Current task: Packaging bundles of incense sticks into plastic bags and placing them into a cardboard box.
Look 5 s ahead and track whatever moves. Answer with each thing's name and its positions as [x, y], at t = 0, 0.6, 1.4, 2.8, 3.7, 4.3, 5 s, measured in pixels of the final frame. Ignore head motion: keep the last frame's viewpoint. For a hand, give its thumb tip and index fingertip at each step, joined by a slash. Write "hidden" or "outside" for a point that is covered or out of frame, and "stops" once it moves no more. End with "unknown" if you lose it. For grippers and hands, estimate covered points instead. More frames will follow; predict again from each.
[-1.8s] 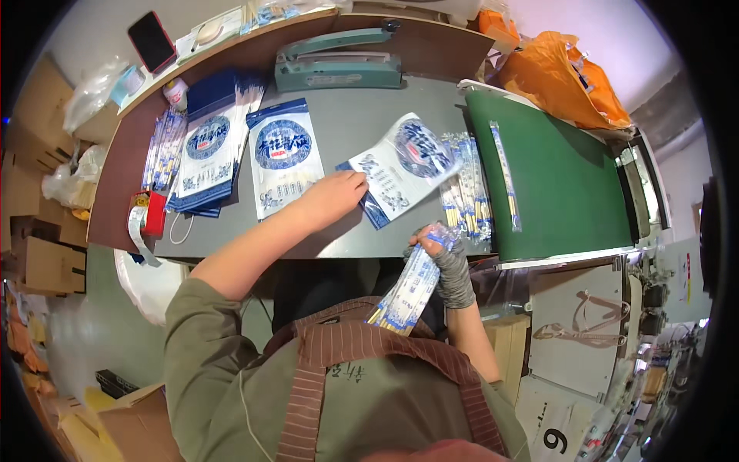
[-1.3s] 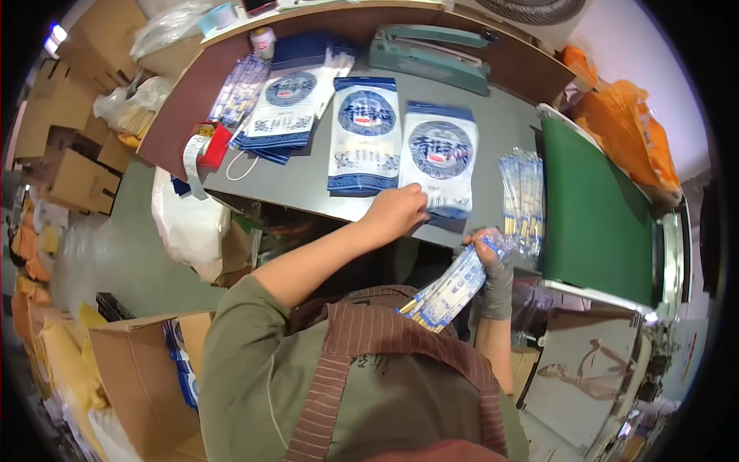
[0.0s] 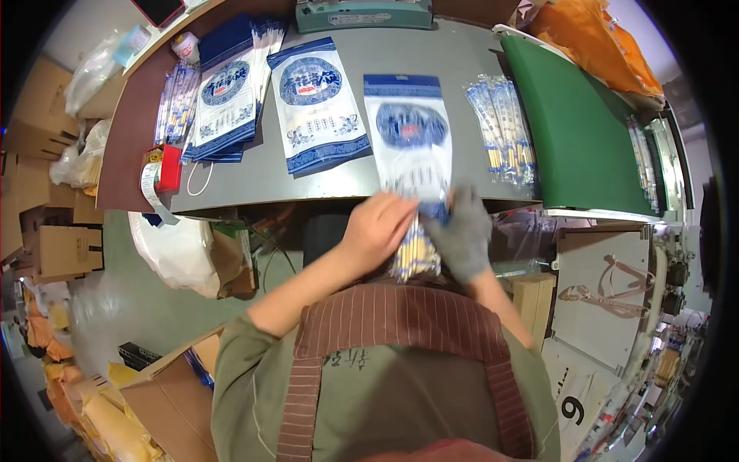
blue and white plastic bag: [410, 144] [424, 119] [344, 29] [345, 92] stops
blue and white plastic bag: [225, 98] [225, 98] [225, 98] [225, 98] [227, 91] [220, 94] [414, 97]
bundle of wrapped sticks: [416, 245] [442, 221] hidden hidden hidden hidden hidden
bundle of wrapped sticks: [502, 129] [502, 129] [502, 129] [478, 88] [375, 195] [408, 198] [469, 220]
left hand: [407, 214]/[414, 202] [391, 177]/[389, 163] [296, 64]/[313, 49] [482, 144]/[461, 103] [229, 130]/[226, 135] [254, 92]/[248, 95] [419, 171]/[430, 156]
right hand: [434, 216]/[449, 193] [470, 183]/[472, 161] [424, 67]/[405, 40] [462, 102]/[476, 51] [391, 140]/[387, 149] [416, 145]/[410, 152] [464, 169]/[450, 169]

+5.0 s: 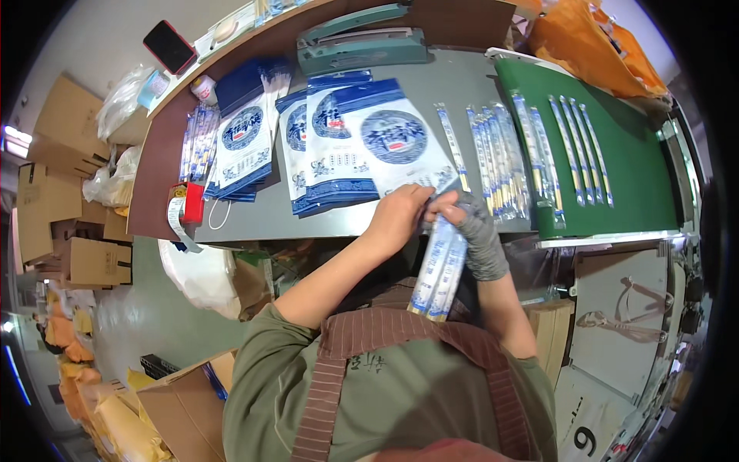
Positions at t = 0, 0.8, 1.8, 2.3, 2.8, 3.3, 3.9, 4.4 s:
blue and white plastic bag: [398, 141] [420, 196] [336, 53] [323, 133] stops
bundle of wrapped sticks: [440, 263] [419, 299] hidden hidden hidden hidden hidden hidden
bundle of wrapped sticks: [497, 159] [497, 159] [497, 159] [494, 148] [470, 164] [450, 109] [396, 242] [387, 243]
left hand: [414, 210]/[424, 194] [401, 280]/[408, 257] [239, 34]/[273, 9] [387, 173]/[380, 145] [482, 117]/[453, 119] [472, 172]/[446, 98] [265, 185]/[263, 165] [244, 170]/[244, 171]
right hand: [446, 210]/[436, 210] [426, 300]/[435, 267] [407, 8]/outside [492, 160]/[522, 145] [480, 129]/[483, 130] [433, 125]/[476, 61] [397, 190]/[396, 192] [394, 189]/[394, 192]

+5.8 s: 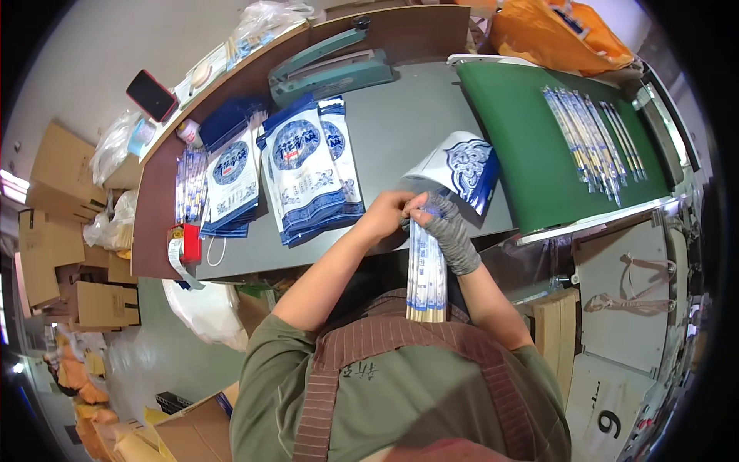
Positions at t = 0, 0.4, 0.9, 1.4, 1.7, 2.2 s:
blue and white plastic bag: [456, 171] [425, 151] [358, 185] [365, 132] [265, 83] [269, 156]
bundle of wrapped sticks: [426, 266] [426, 269] [414, 257] hidden hidden hidden
left hand: [414, 214]/[418, 207] [410, 217]/[413, 206] [393, 238]/[398, 229] [280, 72]/[278, 62] [240, 128]/[233, 108] [269, 201]/[267, 186]
right hand: [414, 215]/[409, 213] [417, 218]/[419, 205] [433, 236]/[457, 238] [321, 27]/[330, 23] [287, 100]/[288, 78] [337, 184]/[340, 177]

